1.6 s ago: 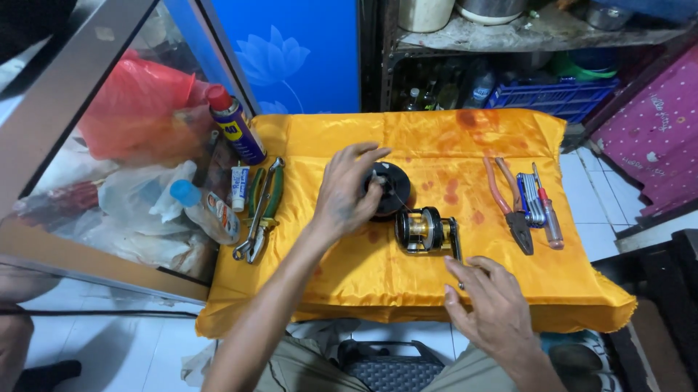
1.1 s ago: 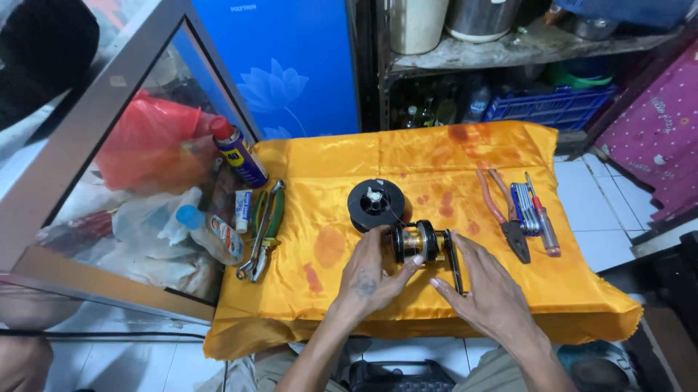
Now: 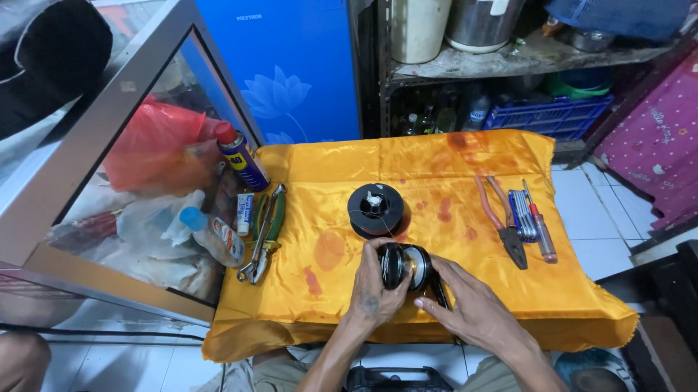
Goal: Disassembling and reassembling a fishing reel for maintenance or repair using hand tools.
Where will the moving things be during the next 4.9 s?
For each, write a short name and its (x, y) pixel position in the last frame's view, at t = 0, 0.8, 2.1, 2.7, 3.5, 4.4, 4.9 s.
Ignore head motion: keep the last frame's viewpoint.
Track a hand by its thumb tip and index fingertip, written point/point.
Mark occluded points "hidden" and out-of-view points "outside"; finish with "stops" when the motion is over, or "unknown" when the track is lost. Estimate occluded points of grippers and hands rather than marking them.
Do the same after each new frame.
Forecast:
black and gold fishing reel: (404, 266) (383, 268) (398, 271) (402, 274) (408, 275) (406, 285) (406, 285)
blue folding hex key set: (522, 215) (522, 215) (522, 215) (523, 220) (533, 198) (427, 186) (424, 216)
left hand: (410, 269)/(391, 245) (382, 262)/(372, 248) (406, 272)/(377, 233) (410, 275)/(389, 241) (415, 264)/(400, 226) (414, 186)/(446, 174) (408, 189)/(441, 204)
right hand: (417, 299)/(424, 256) (496, 237)/(501, 222) (524, 204)/(529, 186) (509, 195)/(523, 200) (532, 189)/(539, 174) (434, 211)/(437, 164) (453, 187)/(432, 179)

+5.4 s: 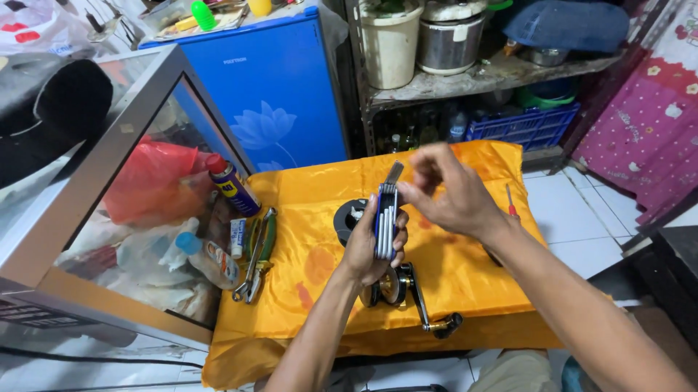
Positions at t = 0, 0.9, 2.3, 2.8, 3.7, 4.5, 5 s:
blue folding hex key set: (386, 221) (392, 230) (364, 205) (358, 214) (374, 215) (361, 185) (322, 188)
left hand: (372, 193)/(411, 203) (382, 206)/(408, 211) (353, 186)/(379, 180) (334, 175)/(356, 161) (377, 177)/(362, 167) (365, 185)/(372, 176) (328, 184)/(325, 173)
right hand: (401, 188)/(411, 162) (418, 173)/(415, 175) (373, 241)/(375, 198) (369, 251)/(366, 232) (375, 234)/(373, 224) (353, 203)/(359, 202) (369, 215)/(375, 199)

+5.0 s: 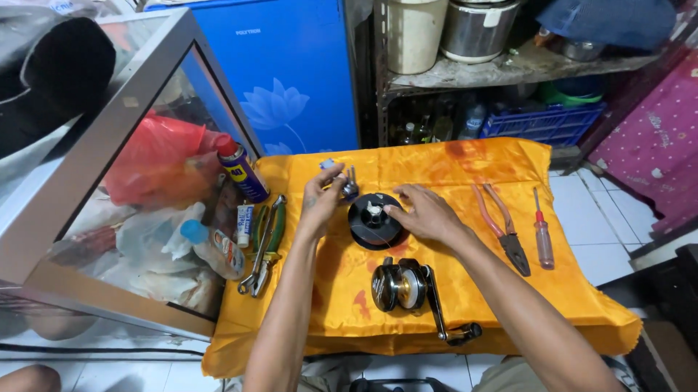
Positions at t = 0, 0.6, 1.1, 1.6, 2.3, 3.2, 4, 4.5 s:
black fishing line spool: (376, 220) (408, 196) (438, 189) (434, 189) (438, 190) (439, 201) (433, 210) (431, 208)
blue folding hex key set: (339, 180) (329, 181) (354, 156) (376, 153) (402, 161) (370, 175) (417, 165) (411, 199)
left hand: (346, 176)/(343, 163) (331, 179)/(327, 167) (374, 172)/(364, 140) (391, 168)/(391, 145) (404, 168)/(421, 158) (383, 169)/(377, 143) (418, 171)/(411, 143) (429, 207)/(404, 182)
right hand: (389, 212)/(396, 194) (414, 191)/(413, 173) (413, 195)/(412, 179) (443, 221)/(440, 206) (447, 230)/(444, 216) (450, 234)/(446, 220) (430, 226)/(426, 214) (404, 203)/(400, 189)

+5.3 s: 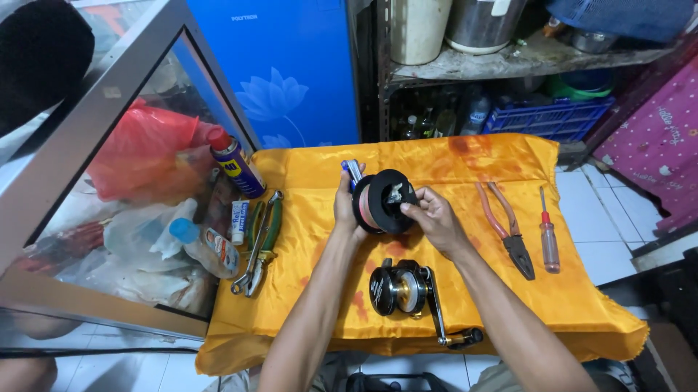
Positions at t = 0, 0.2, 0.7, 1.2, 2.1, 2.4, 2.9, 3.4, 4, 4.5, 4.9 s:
black and gold fishing reel: (398, 289) (398, 289) (398, 289) (398, 289) (398, 289) (398, 289) (398, 289) (398, 289) (401, 287) (392, 313) (398, 357)
black fishing line spool: (385, 201) (391, 201) (391, 208) (380, 204) (388, 198) (385, 189) stops
blue folding hex key set: (353, 176) (372, 176) (362, 175) (353, 181) (355, 208) (360, 211) (373, 226) (382, 229) stops
left hand: (347, 170)/(367, 164) (376, 180)/(364, 167) (366, 185)/(376, 172) (348, 198)/(361, 180) (369, 222)/(349, 206) (375, 224)/(346, 215) (390, 250)/(362, 236) (375, 247)/(366, 243) (427, 323)/(385, 257) (402, 306)/(383, 290) (390, 340)/(386, 327)
right hand: (401, 206)/(402, 198) (408, 207)/(411, 193) (412, 208)/(412, 196) (395, 197)/(398, 182) (393, 173)/(397, 166) (410, 188)/(427, 169) (410, 261)/(418, 238) (414, 317)/(435, 262) (419, 332)/(433, 286) (425, 360)/(440, 300) (427, 317)/(401, 293)

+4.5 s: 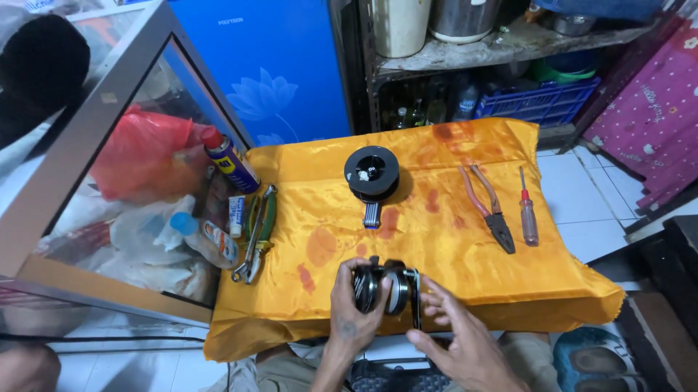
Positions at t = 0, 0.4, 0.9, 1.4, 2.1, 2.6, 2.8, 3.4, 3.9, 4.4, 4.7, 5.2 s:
black and gold fishing reel: (381, 289) (389, 329) (404, 327) (381, 291) (384, 317) (356, 306) (371, 306) (378, 311) (363, 298) (368, 311) (372, 321) (370, 318)
left hand: (387, 280)/(371, 266) (378, 312)/(376, 302) (398, 308)/(400, 304) (372, 277)/(369, 270) (378, 308)/(372, 288) (348, 295)/(346, 273) (366, 294)/(359, 278) (378, 295)/(370, 283) (354, 286)/(347, 269) (360, 300)/(352, 281) (364, 311)/(358, 289) (362, 313)/(358, 287)
right hand: (411, 327)/(425, 275) (409, 286)/(387, 268) (384, 232)/(381, 212) (466, 387)/(444, 328) (443, 236)/(443, 222) (417, 334)/(441, 268) (391, 370)/(393, 306) (396, 348)/(378, 295) (433, 366)/(439, 354) (452, 332)/(460, 307) (439, 234)/(448, 216) (409, 261)/(406, 228)

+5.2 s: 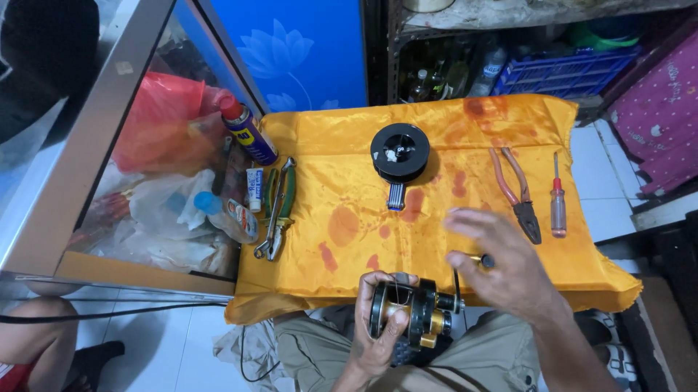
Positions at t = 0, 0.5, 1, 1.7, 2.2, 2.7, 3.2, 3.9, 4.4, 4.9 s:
black and gold fishing reel: (404, 310) (398, 314) (404, 310) (401, 285) (409, 263) (403, 240) (414, 242) (412, 238) (405, 252) (404, 254)
left hand: (403, 313)/(394, 281) (395, 309)/(388, 284) (399, 302)/(396, 286) (397, 279)/(388, 263) (404, 254)/(398, 245) (388, 235)/(388, 225) (407, 231)/(415, 218) (407, 236)/(403, 210) (401, 247)/(395, 218) (394, 244)/(396, 221)
right hand: (450, 260)/(447, 225) (416, 277)/(395, 257) (467, 318)/(466, 284) (467, 332)/(485, 300) (457, 200)/(467, 188) (478, 258)/(483, 235) (449, 309)/(450, 299) (461, 226)/(464, 195) (456, 203)/(464, 178) (445, 185)/(453, 157)

